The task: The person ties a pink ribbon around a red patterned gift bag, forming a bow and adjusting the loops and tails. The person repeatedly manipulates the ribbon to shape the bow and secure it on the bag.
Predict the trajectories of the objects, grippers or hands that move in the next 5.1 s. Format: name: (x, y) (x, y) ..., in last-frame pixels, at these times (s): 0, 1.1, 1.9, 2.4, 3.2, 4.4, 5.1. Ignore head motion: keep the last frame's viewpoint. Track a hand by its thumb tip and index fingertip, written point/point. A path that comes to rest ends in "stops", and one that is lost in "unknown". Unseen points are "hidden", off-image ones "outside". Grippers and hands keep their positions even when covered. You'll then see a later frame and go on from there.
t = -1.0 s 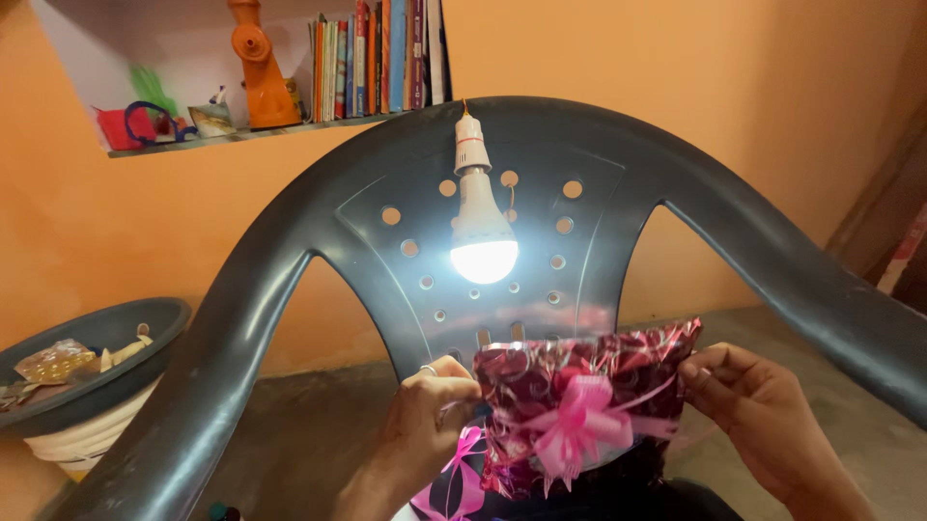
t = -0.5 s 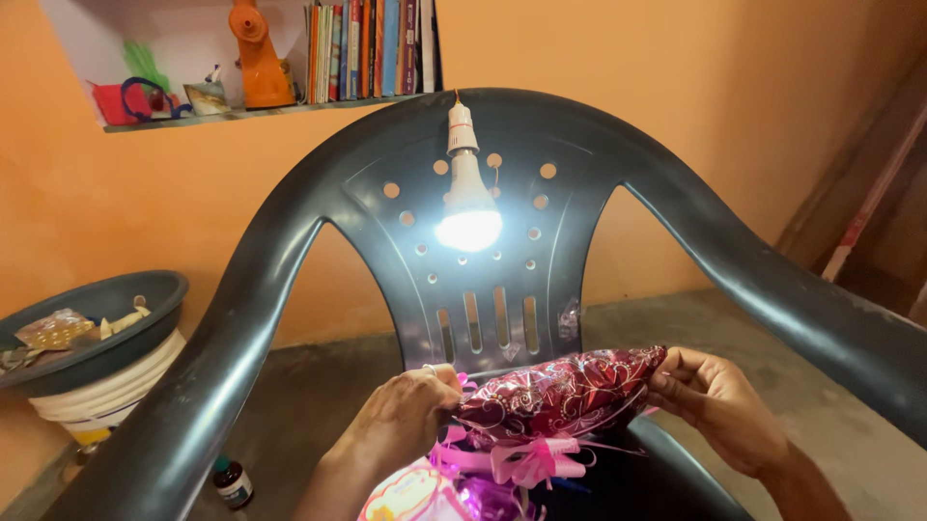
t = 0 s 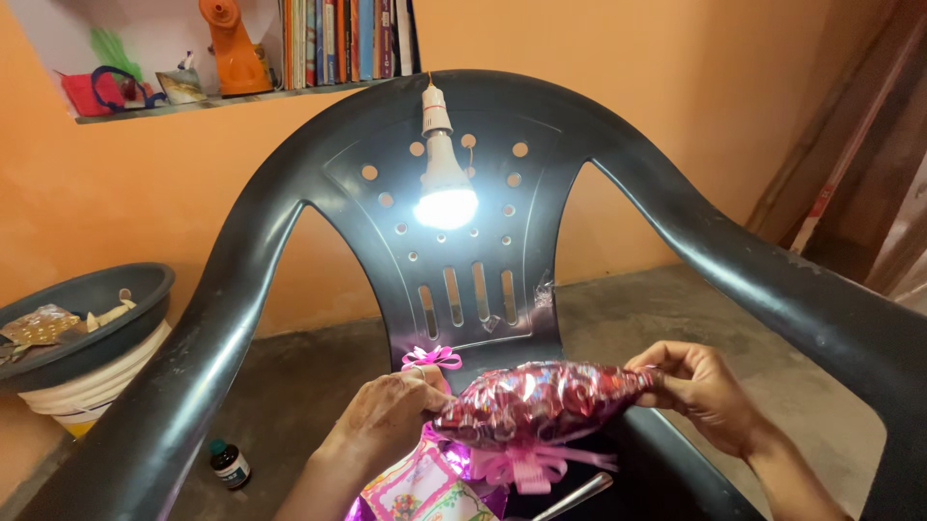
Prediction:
red patterned foil gift bag: (543, 405) (536, 458) stops
pink ribbon with bow: (527, 465) (520, 392) (547, 368) (545, 385) (514, 380) (537, 388) (490, 357)
left hand: (424, 404)/(450, 411) (492, 398)/(489, 373) (519, 366)/(514, 368) (532, 365)/(531, 373) (509, 354)/(499, 361) (489, 386)/(484, 401) (477, 363)/(498, 356)
right hand: (639, 374)/(630, 375) (539, 392)/(539, 392) (524, 346)/(525, 346) (516, 323)/(511, 311) (523, 380)/(530, 372) (519, 361)/(518, 369) (514, 380)/(509, 369)

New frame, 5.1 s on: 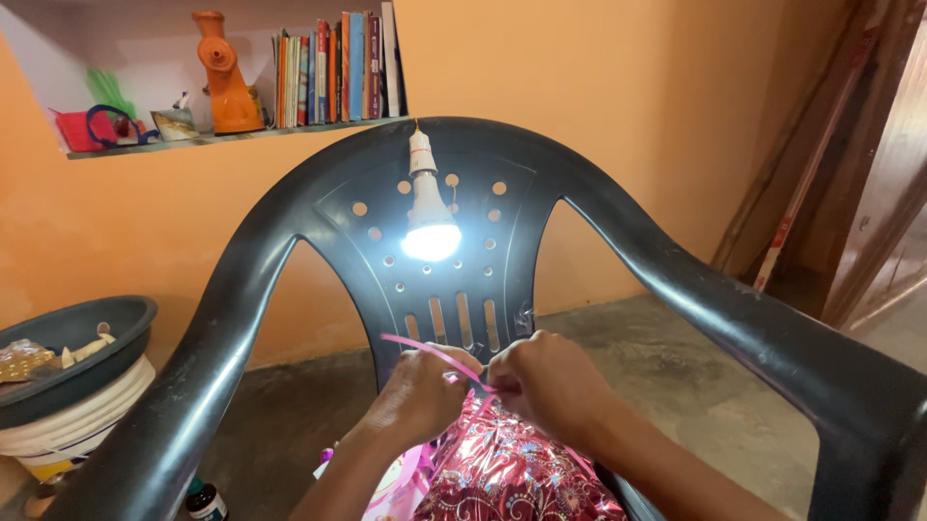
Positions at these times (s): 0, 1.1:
pink ribbon with bow: (475, 379) (511, 439)
left hand: (463, 385)/(483, 378) (440, 445)/(438, 446)
right hand: (498, 399)/(493, 389) (550, 431)/(562, 427)

